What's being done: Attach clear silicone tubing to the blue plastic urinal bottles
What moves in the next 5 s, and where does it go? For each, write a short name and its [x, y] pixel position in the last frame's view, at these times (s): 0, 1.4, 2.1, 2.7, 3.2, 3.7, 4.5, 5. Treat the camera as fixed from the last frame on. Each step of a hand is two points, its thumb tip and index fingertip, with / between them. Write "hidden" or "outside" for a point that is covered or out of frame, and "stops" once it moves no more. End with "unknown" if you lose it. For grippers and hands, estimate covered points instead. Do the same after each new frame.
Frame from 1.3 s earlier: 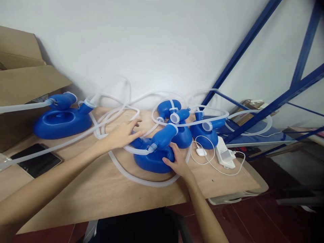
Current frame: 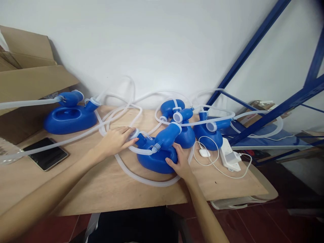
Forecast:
blue plastic urinal bottle: [157, 160] [158, 158] [160, 157] [164, 157] [164, 156] [165, 162] [165, 169] [165, 169]
blue funnel cup: [168, 136] [168, 136] [168, 136] [168, 136] [168, 136] [168, 136] [168, 136] [183, 145]
white plastic ring: [136, 135] [136, 138] [138, 142] [138, 142] [142, 139] [126, 140] hidden hidden
translucent lid with ring: [176, 126] [176, 126] [176, 126] [176, 126] [176, 126] [176, 126] [176, 126] [193, 138]
left hand: [138, 139]/[136, 129] [134, 142]/[139, 131] [126, 123]/[129, 118] [133, 121]/[134, 121] [144, 142]/[139, 145] [132, 140]/[123, 145] [147, 143]/[145, 138] [171, 154]/[161, 157]
right hand: [166, 157]/[169, 143] [170, 157]/[169, 143] [175, 157]/[171, 142] [177, 156]/[173, 142] [177, 156]/[174, 143] [179, 159]/[174, 145] [181, 146]/[190, 126] [181, 145]/[187, 129]

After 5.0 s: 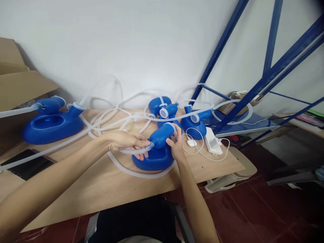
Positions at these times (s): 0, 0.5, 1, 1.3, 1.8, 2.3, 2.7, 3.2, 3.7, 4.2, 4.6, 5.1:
blue funnel cup: [162, 136] [162, 136] [161, 137] [161, 138] [160, 137] [163, 138] [165, 139] [176, 147] [145, 178] [115, 176] [106, 177] [108, 183]
clear silicone tube: [134, 173] [133, 175] [133, 177] [132, 177] [132, 178] [134, 178] [133, 178] [129, 179] [112, 160] [92, 152] stops
translucent lid with ring: [171, 128] [172, 129] [173, 130] [173, 132] [173, 132] [177, 134] [180, 135] [199, 152] [167, 178] [121, 171] [115, 169] [112, 173]
left hand: [155, 146]/[148, 151] [151, 146]/[144, 144] [145, 141]/[142, 145] [147, 144]/[139, 141] [146, 143]/[144, 142] [154, 145]/[146, 138] [156, 147]/[143, 141] [131, 127]/[126, 129] [98, 136]/[99, 135] [122, 179]/[124, 157] [115, 179]/[113, 161] [115, 185]/[113, 170]
right hand: [166, 138]/[172, 123] [169, 131]/[169, 122] [168, 131]/[170, 121] [168, 132]/[170, 121] [167, 132]/[169, 122] [170, 134]/[174, 124] [172, 136]/[178, 126] [184, 147]/[196, 135] [158, 175]/[164, 159] [115, 179]/[119, 163] [109, 178]/[116, 164] [118, 170]/[123, 164]

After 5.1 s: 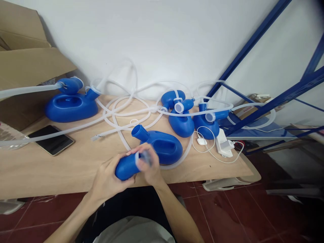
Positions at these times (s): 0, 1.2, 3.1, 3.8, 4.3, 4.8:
blue plastic urinal bottle: [165, 147] [165, 147] [165, 147] [165, 147] [165, 147] [163, 159]
blue funnel cup: [128, 167] [123, 173] [126, 200] [122, 194] [95, 192] [151, 137]
translucent lid with ring: [143, 159] [145, 152] [141, 190] [147, 115] [139, 120] [139, 120]
left hand: [131, 170]/[129, 155] [130, 176]/[121, 161] [124, 209]/[128, 183] [122, 198]/[123, 177] [110, 191]/[99, 175] [162, 139]/[148, 123]
right hand: [138, 156]/[141, 152] [143, 163]/[142, 177] [131, 204]/[144, 201] [145, 117]/[150, 121] [154, 130]/[150, 116] [162, 158]/[170, 142]

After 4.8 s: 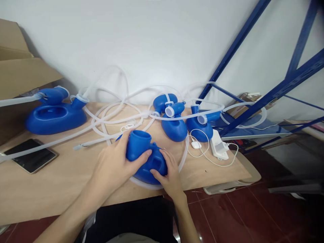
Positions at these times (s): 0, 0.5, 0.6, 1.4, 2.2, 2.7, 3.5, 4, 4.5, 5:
blue plastic urinal bottle: [151, 169] [148, 166] [148, 166] [152, 163] [140, 97] [119, 109] [116, 109] stops
blue funnel cup: [138, 146] [165, 142] [169, 141] [154, 140] [132, 78] [120, 93] stops
blue plastic urinal bottle with funnel: [56, 116] [56, 116] [56, 116] [56, 116] [56, 116] [56, 116] [59, 115] [43, 92] [120, 132] [138, 143]
clear silicone tube: [33, 150] [33, 150] [33, 150] [33, 150] [33, 150] [33, 150] [33, 150] [18, 148] [5, 158] [71, 140]
left hand: [147, 148]/[134, 130] [165, 129]/[160, 136] [171, 134]/[168, 134] [152, 150]/[160, 133] [87, 186]/[91, 172] [90, 183]/[92, 172] [71, 96]/[46, 91] [29, 62]/outside [110, 122]/[109, 102] [140, 140]/[144, 124]
right hand: [152, 167]/[159, 149] [150, 167]/[158, 151] [149, 165]/[159, 148] [155, 158]/[157, 146] [142, 89]/[143, 88] [124, 99]/[124, 98] [135, 151]/[130, 143] [147, 166]/[143, 156] [157, 150]/[157, 136] [152, 143]/[154, 139]

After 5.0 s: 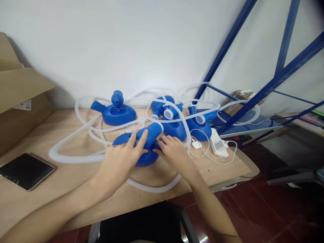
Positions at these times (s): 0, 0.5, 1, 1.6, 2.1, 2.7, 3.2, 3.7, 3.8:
blue plastic urinal bottle with funnel: [141, 148] [154, 156] [144, 156] stops
round black smartwatch: outside outside outside [99, 178] [102, 186] outside hidden hidden hidden
left hand: [143, 146]/[146, 130] [141, 151]/[143, 135] outside [91, 175]/[97, 166] [96, 196]/[97, 166] outside unknown
right hand: [155, 148]/[157, 143] [163, 148]/[163, 147] [161, 149]/[165, 148] [161, 148]/[164, 148] [160, 147]/[164, 148] [162, 145]/[165, 147] [162, 144]/[164, 146] [158, 137]/[159, 141] [162, 133]/[161, 135]

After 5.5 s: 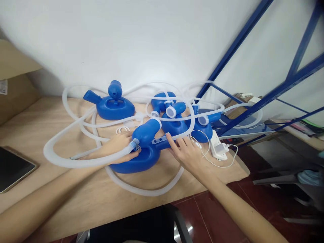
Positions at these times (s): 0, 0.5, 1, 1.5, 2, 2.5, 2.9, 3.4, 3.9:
blue plastic urinal bottle with funnel: [136, 156] [134, 156] [134, 156] [132, 163] [132, 165] stops
clear silicone tube: [48, 151] [43, 153] [40, 155] [27, 155] [34, 162] [26, 165] stops
white plastic ring: hidden hidden hidden [168, 145] [168, 145] [166, 143] [163, 143] [160, 141] hidden
left hand: [138, 147]/[137, 144] [138, 146]/[137, 141] [138, 146]/[137, 140] [133, 152]/[136, 146] [133, 155]/[136, 150] [130, 155]/[132, 151] [130, 155]/[132, 153] [130, 154]/[131, 149] [132, 155]/[130, 150]
right hand: [173, 144]/[166, 134] [174, 137]/[162, 131] [173, 136]/[163, 133] [180, 131]/[171, 126] [161, 121]/[161, 101] [168, 142]/[169, 147] [163, 142]/[172, 151] [164, 136]/[170, 144] unknown

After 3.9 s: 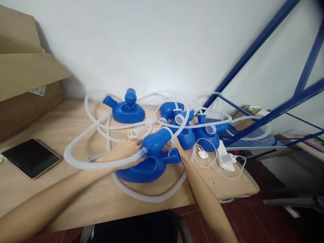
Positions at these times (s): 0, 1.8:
left hand: [144, 156]/[142, 152] [139, 151]/[142, 150]

